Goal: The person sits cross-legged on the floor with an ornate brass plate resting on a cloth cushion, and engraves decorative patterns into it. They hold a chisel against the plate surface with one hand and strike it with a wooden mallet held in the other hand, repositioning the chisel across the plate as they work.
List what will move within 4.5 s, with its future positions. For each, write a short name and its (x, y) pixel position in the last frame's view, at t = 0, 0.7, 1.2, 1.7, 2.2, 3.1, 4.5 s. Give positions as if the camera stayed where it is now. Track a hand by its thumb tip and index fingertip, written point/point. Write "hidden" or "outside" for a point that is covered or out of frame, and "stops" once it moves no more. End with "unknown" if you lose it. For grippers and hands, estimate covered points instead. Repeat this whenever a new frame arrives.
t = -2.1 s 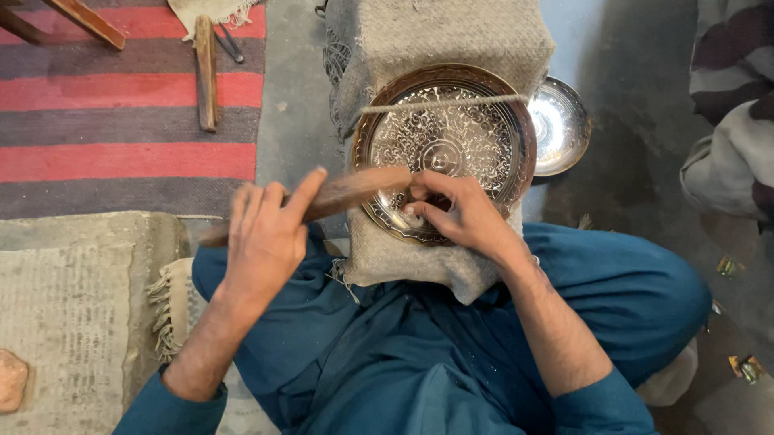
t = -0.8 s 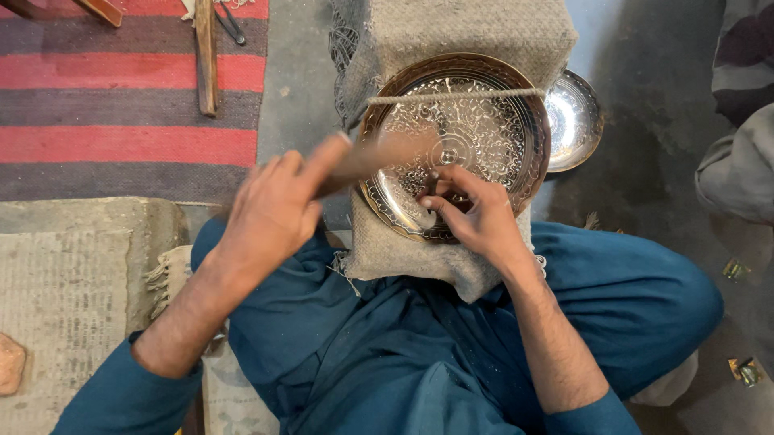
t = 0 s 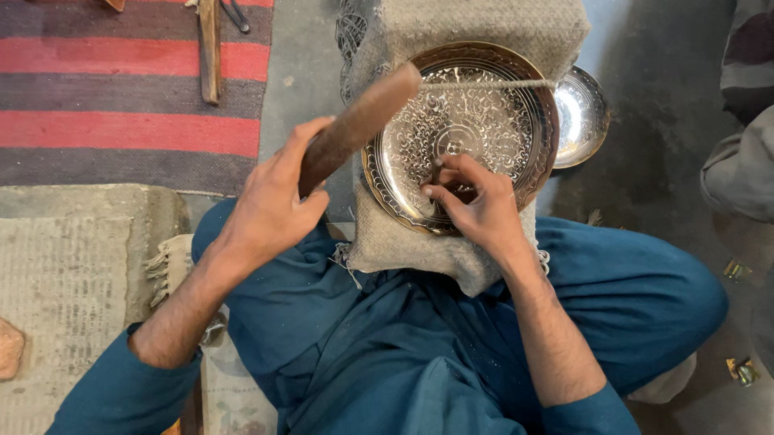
wooden mallet stick: (339, 141) (323, 168) (332, 164) (333, 166) (312, 174) (336, 153) (355, 151)
left hand: (320, 191)/(325, 119) (308, 172)/(344, 128) (312, 182)/(341, 127) (320, 193)/(336, 130) (299, 180)/(336, 130) (317, 164)/(365, 107) (327, 178)/(355, 112)

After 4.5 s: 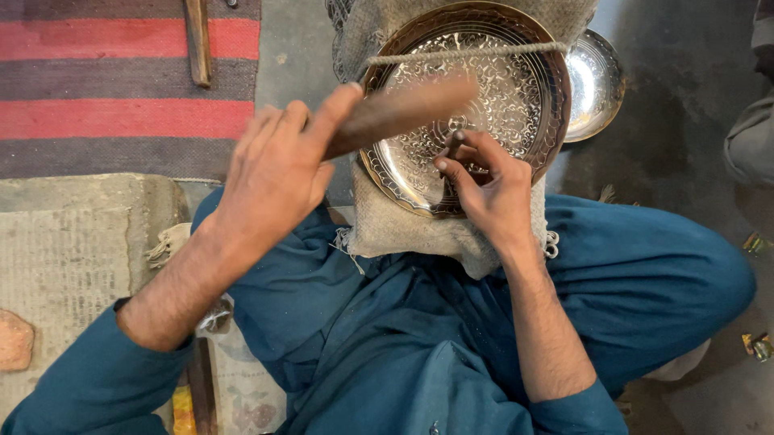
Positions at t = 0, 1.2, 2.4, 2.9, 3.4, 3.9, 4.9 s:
wooden mallet stick: (351, 129) (349, 115) (346, 134) (366, 120) (331, 109) (333, 110) (338, 108)
small metal chisel: (451, 149) (448, 152) (466, 165) (462, 166) (467, 163) (460, 166) (457, 167)
left hand: (323, 160)/(349, 87) (322, 157)/(340, 82) (312, 168)/(348, 106) (334, 150)/(382, 79) (315, 122)/(368, 67) (332, 115)/(399, 71) (334, 110)/(390, 71)
right hand: (441, 162)/(455, 134) (441, 166)/(449, 139) (453, 177)/(471, 153) (451, 178)/(467, 155) (453, 176)/(469, 153) (448, 175)/(466, 151) (446, 175)/(463, 150)

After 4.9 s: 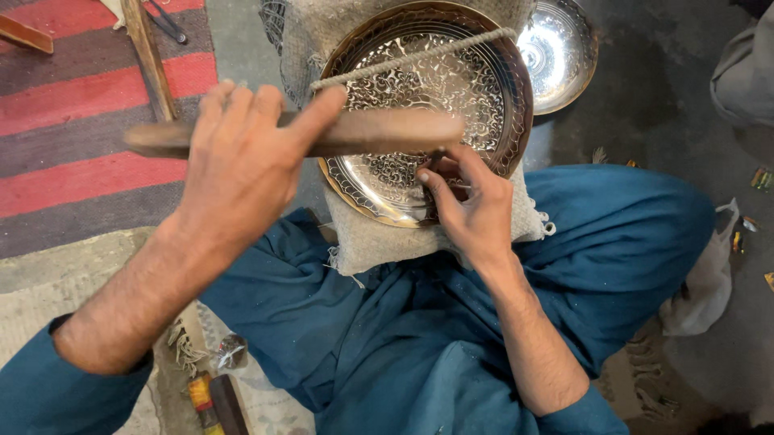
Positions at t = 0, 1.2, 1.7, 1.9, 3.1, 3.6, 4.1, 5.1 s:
wooden mallet stick: (295, 134) (321, 142) (293, 123) (369, 99) (311, 132) (306, 127) (367, 105) (290, 137)
small metal chisel: (433, 163) (447, 169) (445, 171) (447, 168) (447, 166) (447, 165) (447, 164) (500, 150)
left hand: (293, 135)/(337, 86) (304, 166)/(343, 101) (312, 124)/(375, 80) (328, 141)/(372, 57) (310, 136)/(359, 89) (311, 130)/(360, 82) (322, 159)/(348, 72) (273, 196)/(266, 134)
right hand: (424, 173)/(436, 145) (434, 179)/(453, 159) (430, 180)/(446, 164) (431, 177)/(451, 158) (435, 173)/(451, 155) (436, 174)/(455, 152) (434, 174)/(451, 153) (482, 158)/(495, 136)

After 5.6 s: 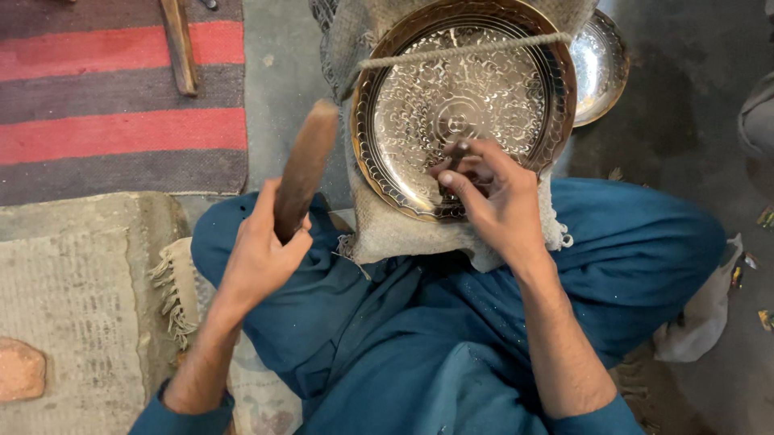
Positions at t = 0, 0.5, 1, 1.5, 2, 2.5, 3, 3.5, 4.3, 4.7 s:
wooden mallet stick: (300, 184) (337, 159) (332, 146) (338, 140) (328, 147) (350, 128) (320, 146) (352, 112) (333, 304) (367, 342)
small metal chisel: (453, 162) (448, 161) (449, 161) (450, 161) (448, 164) (449, 161) (449, 164) (453, 156) (586, 188) (579, 200)
left hand: (306, 227)/(296, 192) (315, 195)/(325, 137) (314, 162)/(358, 97) (321, 162)/(355, 94) (315, 155)/(357, 97) (318, 154)/(343, 84) (308, 149)/(356, 89) (320, 165)/(342, 71) (324, 325)/(344, 291) (365, 272)/(362, 240)
right hand: (447, 179)/(450, 146) (440, 176)/(449, 143) (438, 170)/(450, 138) (436, 173)/(447, 145) (440, 174)/(449, 148) (444, 178)/(451, 145) (445, 178)/(447, 149) (442, 168)/(453, 138) (573, 183)/(590, 177) (573, 181)/(571, 179)

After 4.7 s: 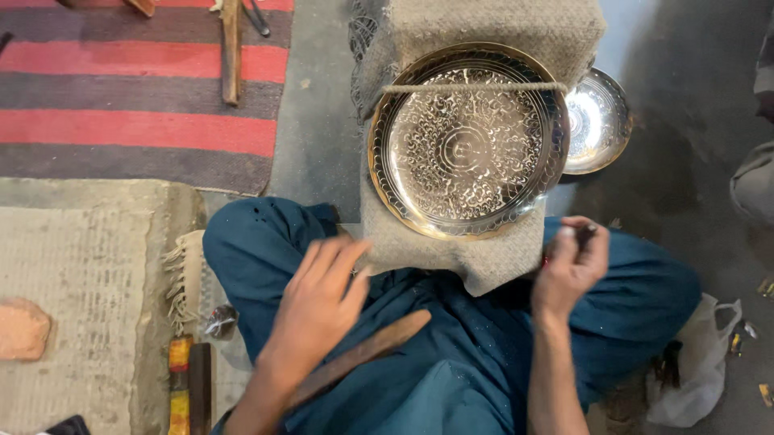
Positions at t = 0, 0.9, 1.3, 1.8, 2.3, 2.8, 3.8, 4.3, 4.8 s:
wooden mallet stick: (345, 364) (345, 364) (345, 364) (345, 364) (345, 364) (345, 364) (327, 300) (355, 247) (350, 200)
small metal chisel: (573, 242) (544, 231) (600, 157) (580, 113) (601, 143) (621, 172) (445, 179) stops
left hand: (363, 281)/(364, 251) (395, 216)/(390, 194) (359, 209)/(352, 197) (371, 161)/(362, 142) (405, 201)/(336, 139) (316, 189)/(315, 194) (334, 335)/(334, 300) (366, 268)/(355, 232) (346, 242)/(345, 174)
right hand: (569, 223)/(567, 220) (534, 218)/(523, 205) (572, 148)/(582, 133) (552, 105)/(553, 95) (509, 211)/(589, 125) (610, 177)/(623, 178) (448, 199)/(456, 189) (450, 202)/(443, 170) (446, 204)/(443, 175)

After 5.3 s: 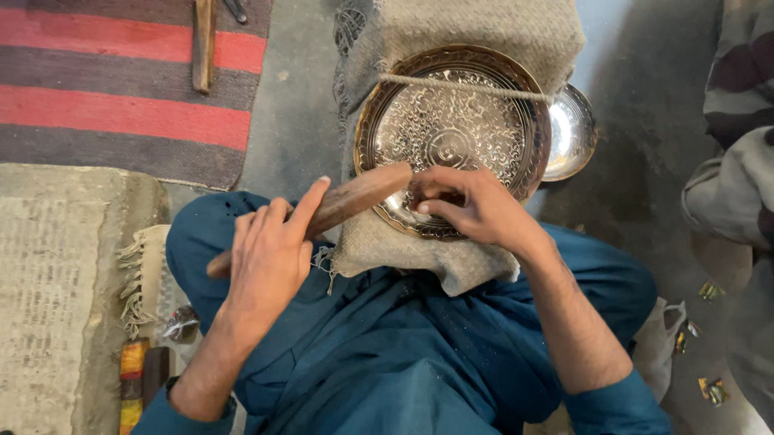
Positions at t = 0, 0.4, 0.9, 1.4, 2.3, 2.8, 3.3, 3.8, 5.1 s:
wooden mallet stick: (314, 217) (329, 204) (325, 166) (317, 192) (326, 187) (315, 191) (311, 186) (319, 185) (336, 161)
small metal chisel: (417, 193) (427, 180) (426, 181) (428, 183) (426, 181) (425, 181) (427, 180) (440, 179) (437, 179)
left hand: (307, 239)/(319, 176) (318, 239)/(323, 173) (313, 218)/(313, 141) (311, 212)/(326, 148) (311, 209)/(329, 149) (314, 209)/(320, 147) (298, 201)/(328, 151) (309, 222)/(310, 160) (317, 203)/(326, 132)
right hand: (425, 207)/(418, 178) (427, 202)/(428, 168) (423, 202)/(428, 170) (425, 200)/(430, 170) (424, 199)/(428, 171) (425, 200)/(427, 171) (424, 201)/(425, 171) (433, 197)/(440, 168) (429, 196)/(439, 168)

